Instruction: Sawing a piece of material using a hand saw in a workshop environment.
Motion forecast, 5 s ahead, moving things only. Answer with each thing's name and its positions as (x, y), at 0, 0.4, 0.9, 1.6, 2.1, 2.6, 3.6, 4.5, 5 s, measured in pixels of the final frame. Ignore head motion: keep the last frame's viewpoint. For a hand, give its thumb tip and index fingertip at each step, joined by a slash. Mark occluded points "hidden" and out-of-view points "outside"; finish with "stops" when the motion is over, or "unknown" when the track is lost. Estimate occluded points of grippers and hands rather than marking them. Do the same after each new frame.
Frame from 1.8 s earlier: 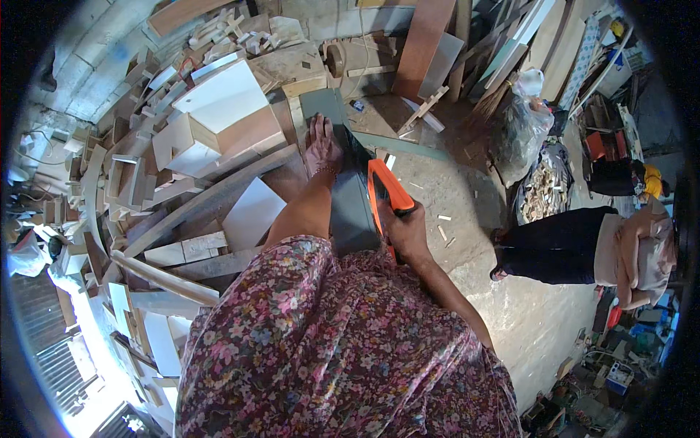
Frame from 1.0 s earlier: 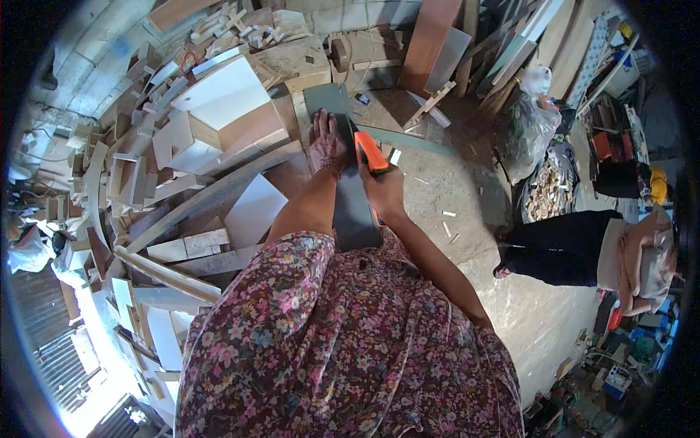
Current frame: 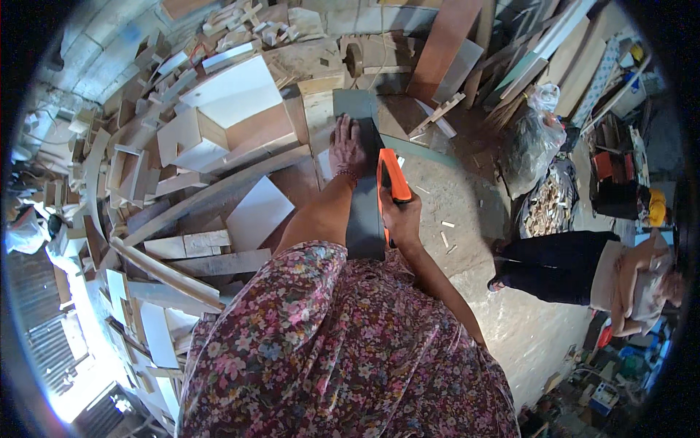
hand saw with orange handle: (387, 162) (383, 148) (372, 151) (372, 145) (387, 178) (370, 150) (380, 159) (379, 160) (389, 181)
left hand: (356, 139)/(354, 121) (355, 136)/(354, 118) (342, 128)/(334, 108) (344, 122)/(357, 105) (337, 115)/(334, 92) (332, 125)/(328, 106) (346, 141)/(340, 124) (346, 129)/(345, 111) (341, 128)/(338, 111)
right hand: (380, 191)/(383, 195) (378, 175)/(379, 181) (366, 177)/(371, 171) (368, 173)/(375, 168) (388, 217)/(392, 212) (366, 178)/(372, 178) (379, 190)/(381, 190) (376, 192)/(379, 190) (390, 218)/(390, 215)

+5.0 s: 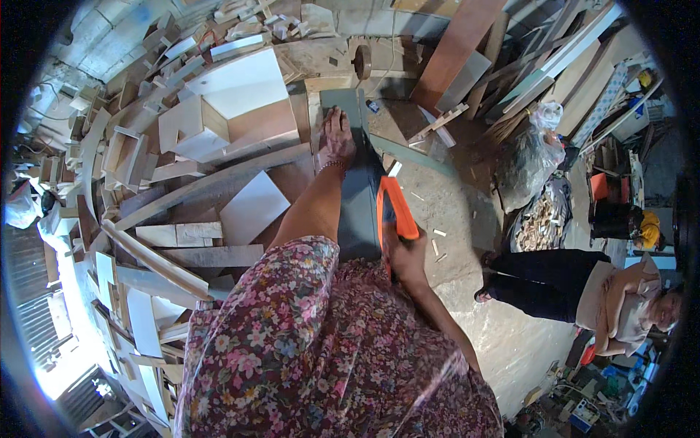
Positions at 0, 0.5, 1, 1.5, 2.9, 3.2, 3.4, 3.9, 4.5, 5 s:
hand saw with orange handle: (388, 188) (390, 195) (381, 169) (377, 162) (384, 170) (391, 198) (377, 161) (387, 173) (381, 162) (394, 193)
right hand: (386, 225)/(386, 221) (386, 235)/(387, 231) (376, 200)/(379, 200) (374, 195)/(376, 195) (380, 204)/(383, 202) (393, 234)/(394, 232) (372, 196)/(374, 197) (385, 206)/(386, 207) (377, 192)/(379, 196) (393, 233)/(394, 229)

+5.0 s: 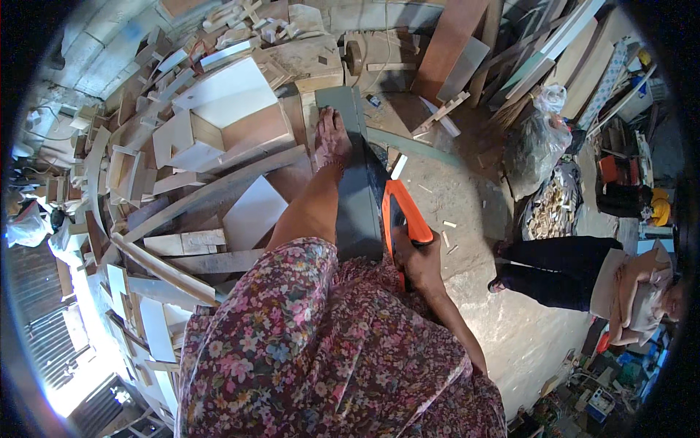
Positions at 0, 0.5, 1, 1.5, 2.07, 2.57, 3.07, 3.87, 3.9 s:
hand saw with orange handle: (394, 191) (377, 168) (390, 192) (377, 159) (374, 153) stops
left hand: (339, 129)/(336, 112) (335, 128)/(334, 112) (332, 128)/(328, 113) (339, 128)/(336, 112) (344, 151)/(341, 133) (343, 151)/(338, 135) stops
right hand: (395, 232)/(396, 227) (372, 203)/(376, 194) (391, 232)/(391, 230) (377, 189)/(379, 188) (370, 177)/(378, 179) (366, 176)/(376, 177) (371, 174)/(381, 177) (366, 174)/(374, 176) (366, 174)/(375, 177)

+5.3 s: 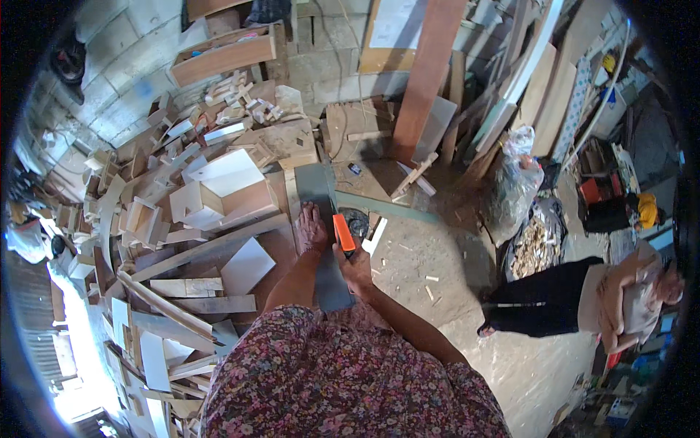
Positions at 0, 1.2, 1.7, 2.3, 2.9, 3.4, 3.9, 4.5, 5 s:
hand saw with orange handle: (340, 222) (350, 226) (340, 226) (347, 226) (338, 221) (350, 247) (339, 220) (356, 251) (343, 229)
left hand: (319, 220)/(315, 206) (325, 228)/(321, 210) (321, 220)/(316, 205) (327, 211)/(321, 190) (326, 208)/(315, 189) stops
right hand: (336, 245)/(343, 243) (348, 249)/(350, 247) (338, 248)/(345, 240) (344, 249)/(350, 241) (334, 242)/(341, 239) (348, 276)/(352, 270) (340, 244)/(343, 242) (356, 282)/(360, 271) (341, 254)/(343, 255)

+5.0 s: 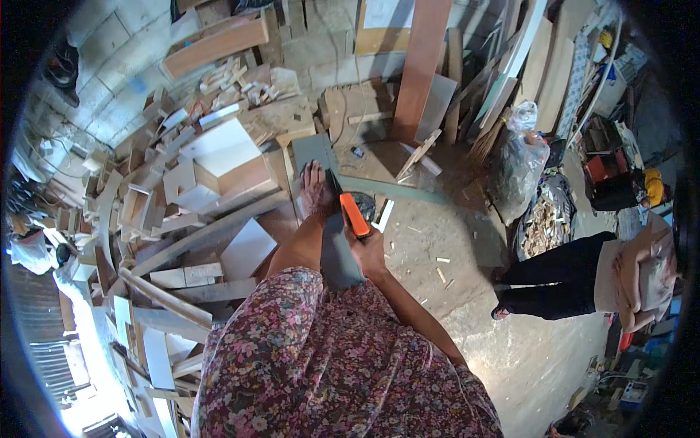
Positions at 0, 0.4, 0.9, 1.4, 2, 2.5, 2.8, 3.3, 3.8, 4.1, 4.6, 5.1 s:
hand saw with orange handle: (348, 203) (350, 204) (345, 199) (354, 221) (347, 205) (352, 211) (350, 210) (353, 206) (353, 217) (350, 214) (356, 227) (351, 204)
left hand: (328, 182)/(322, 165) (325, 189)/(324, 182) (326, 192)/(318, 176) stops
right hand: (347, 229)/(349, 231) (346, 227)/(349, 231) (341, 220)/(347, 220) (351, 251)/(358, 245) (346, 228)/(352, 227) (349, 240)/(353, 235) (350, 238)/(354, 232) (351, 231)/(355, 232) (355, 249)/(359, 240) (350, 240)/(355, 233) (356, 259)/(362, 254) (351, 231)/(356, 230)

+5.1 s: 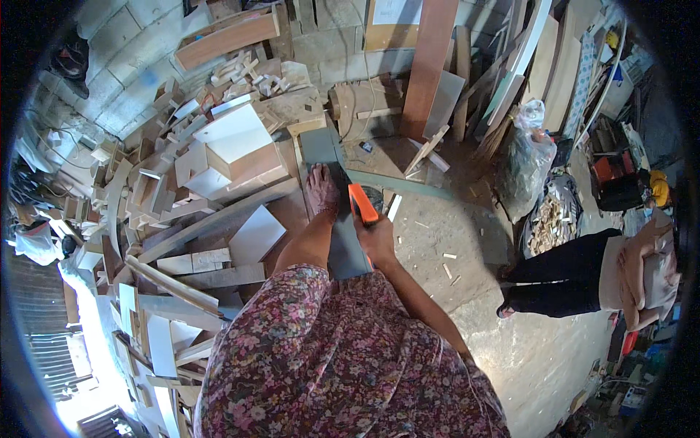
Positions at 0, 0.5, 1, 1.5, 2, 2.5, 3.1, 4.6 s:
hand saw with orange handle: (357, 193) (359, 208) (360, 211) (358, 196) (366, 219) (359, 204) (358, 193) (351, 190)
right hand: (356, 219)/(361, 218) (359, 239)/(363, 232) (359, 241)/(364, 236) (356, 221)/(361, 220) (369, 252)/(371, 248) (357, 233)/(362, 226) (355, 220)/(358, 222) (349, 216)/(357, 221)

